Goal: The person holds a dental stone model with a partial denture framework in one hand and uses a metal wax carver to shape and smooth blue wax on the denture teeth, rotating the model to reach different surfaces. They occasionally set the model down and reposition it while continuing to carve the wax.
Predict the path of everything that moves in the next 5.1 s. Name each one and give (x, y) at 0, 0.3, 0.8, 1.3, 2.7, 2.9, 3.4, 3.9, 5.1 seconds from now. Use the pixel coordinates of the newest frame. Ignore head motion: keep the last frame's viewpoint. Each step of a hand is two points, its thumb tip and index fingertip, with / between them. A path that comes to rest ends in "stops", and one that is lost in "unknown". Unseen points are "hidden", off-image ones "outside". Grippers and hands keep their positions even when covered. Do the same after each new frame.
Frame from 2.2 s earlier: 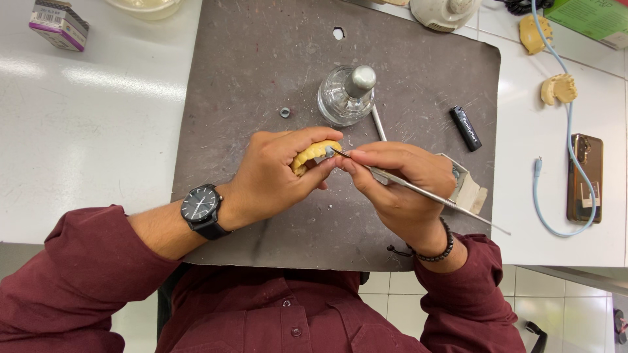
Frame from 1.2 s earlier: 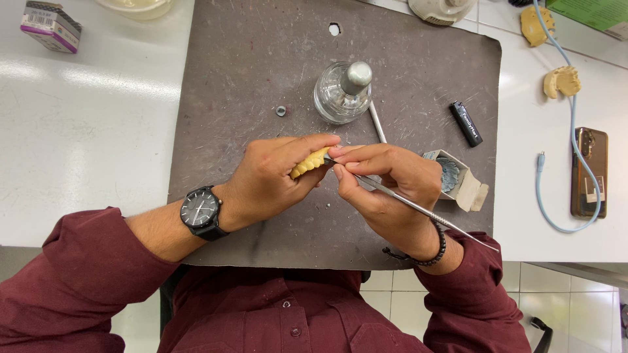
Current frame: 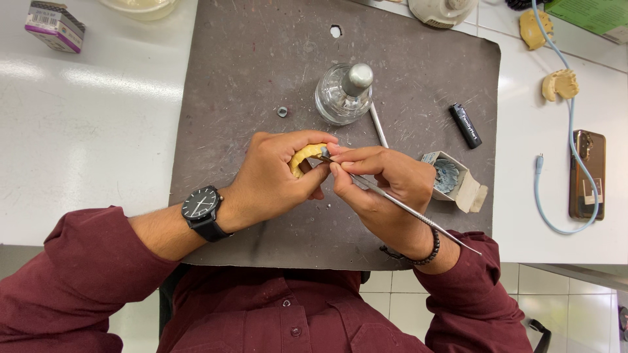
yellow dental arch model with blue wax tooth: (308, 155) (307, 155) (307, 155) (310, 154) (291, 117) (293, 118) (309, 150) (317, 178) (317, 178)
thin metal wax carver: (400, 204) (399, 207) (399, 207) (446, 201) (450, 97) (414, 101) stops
silver-handled craft knife: (378, 126) (378, 126) (378, 126) (378, 126) (378, 126) (378, 126) (501, 134) (407, 207) (386, 226)
left hand: (333, 164)/(340, 144) (332, 164)/(339, 144) (331, 164)/(339, 142) (335, 174)/(343, 155) (326, 153)/(314, 78) (325, 156)/(312, 78) (342, 190)/(332, 112) (345, 222)/(338, 143) (341, 210)/(334, 143)
right hand: (334, 167)/(349, 166) (334, 167)/(350, 169) (334, 168)/(348, 169) (375, 156)/(391, 153) (426, 121)/(424, 110) (394, 122)/(420, 111) (470, 118)/(477, 119) (352, 184)/(370, 170) (336, 199)/(353, 189)

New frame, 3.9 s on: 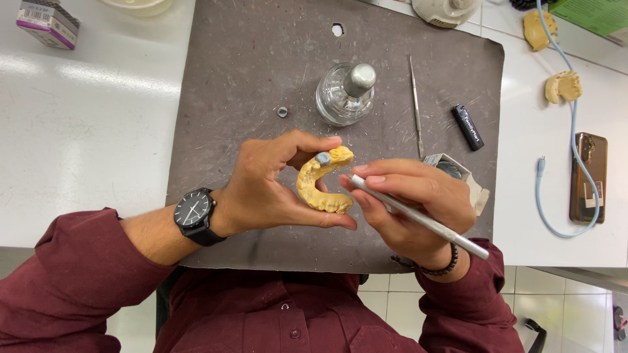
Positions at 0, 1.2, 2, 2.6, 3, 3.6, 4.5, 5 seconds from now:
yellow dental arch model with blue wax tooth: (317, 179) (317, 180) (316, 180) (316, 181) (316, 182) (310, 190) (309, 196) (293, 143)
silver-handled craft knife: (410, 213) (388, 231) (390, 232) (386, 232) (388, 233) (422, 227) (411, 231) (386, 111)
left hand: (345, 224)/(339, 145) (341, 212)/(335, 144) (340, 214)/(334, 146) (339, 213)/(335, 147) (339, 215)/(335, 148) (338, 238)/(341, 167) (337, 240)/(339, 178) (312, 169)/(326, 133)
right hand: (353, 187)/(371, 173) (337, 201)/(354, 192) (337, 200)/(357, 193) (335, 200)/(355, 193) (336, 199)/(357, 195) (364, 193)/(387, 187) (346, 199)/(367, 198) (381, 119)/(395, 110)

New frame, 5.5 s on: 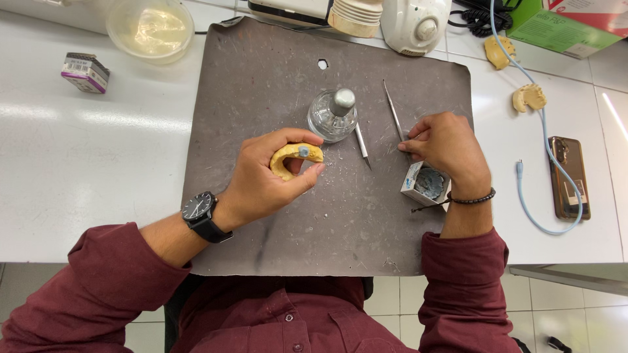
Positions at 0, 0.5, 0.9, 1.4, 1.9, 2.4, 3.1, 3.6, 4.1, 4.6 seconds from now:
yellow dental arch model with blue wax tooth: (291, 157) (306, 166) (305, 165) (314, 159) (323, 171) (322, 171) (321, 171) (322, 172) (322, 172) (317, 164)
thin metal wax carver: (394, 118) (394, 155) (358, 179) (372, 169) (363, 181) (356, 185) (360, 184) (354, 187) (367, 185) (408, 181)
left hand: (320, 170)/(322, 143) (329, 182)/(329, 160) (330, 180)/(326, 161) (335, 191)/(342, 141) (339, 203)/(343, 142) (338, 199)/(341, 140) (338, 202)/(341, 139) (338, 200)/(342, 140) (338, 204)/(344, 142) (327, 200)/(342, 138)
right hand: (400, 148)/(411, 141) (371, 156)/(370, 147) (339, 173)/(343, 164) (359, 161)/(372, 151) (344, 170)/(355, 168) (339, 171)/(356, 172) (340, 170)/(356, 172) (339, 171)/(357, 173) (346, 171)/(362, 173) (388, 161)/(397, 155)

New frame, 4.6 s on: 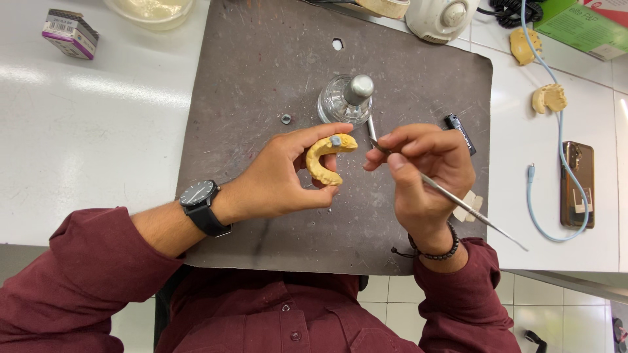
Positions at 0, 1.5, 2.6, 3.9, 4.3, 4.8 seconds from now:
yellow dental arch model with blue wax tooth: (324, 154) (318, 170) (316, 171) (310, 169) (296, 144) (307, 166)
thin metal wax carver: (446, 194) (399, 203) (396, 210) (403, 211) (465, 201) (388, 227)
left hand: (332, 193)/(352, 128) (335, 195)/(341, 134) (336, 199)/(341, 142) (325, 206)/(338, 161) (290, 165)/(310, 127) (303, 148)/(317, 162)
right hand: (400, 157)/(411, 152) (342, 164)/(357, 164) (340, 167)/(355, 167) (341, 176)/(358, 177) (408, 165)/(379, 150) (328, 198)/(332, 189)

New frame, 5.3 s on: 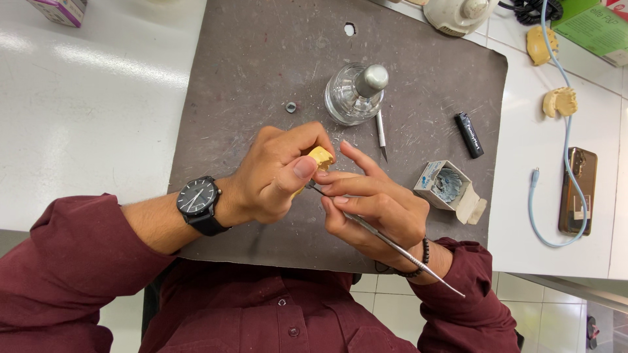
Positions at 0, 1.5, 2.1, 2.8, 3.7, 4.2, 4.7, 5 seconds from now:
left hand: (312, 160)/(323, 161) (308, 153)/(326, 164) (304, 146)/(326, 160) stops

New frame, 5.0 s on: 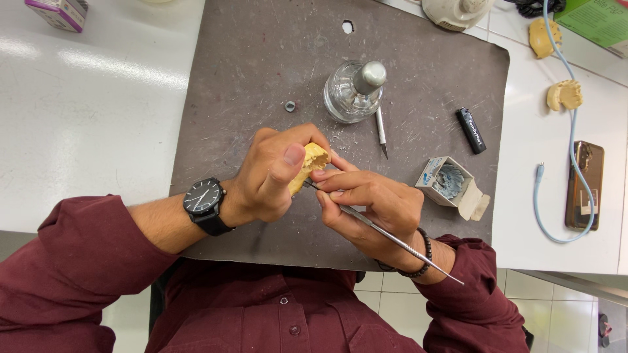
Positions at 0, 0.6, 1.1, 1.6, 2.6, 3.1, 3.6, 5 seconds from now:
yellow dental arch model with blue wax tooth: (310, 163) (310, 157) (311, 160) (314, 145) (312, 190) (345, 126) (330, 138) (316, 121)
thin metal wax carver: (386, 233) (478, 213) (472, 211) (399, 212) (425, 204) (449, 183) (431, 171) hidden
left hand: (299, 147)/(323, 161) (292, 100)/(329, 164) (304, 104)/(334, 181) (295, 90)/(337, 147) (335, 137)/(326, 220) (338, 165)/(356, 102) (334, 172)/(332, 123) (312, 150)/(339, 104)
right hand: (319, 193)/(339, 195) (420, 162)/(421, 145) (469, 178)/(390, 175) (348, 173)/(353, 164) (374, 175)/(383, 167) (411, 144)/(418, 136) (390, 138)/(393, 126) outside

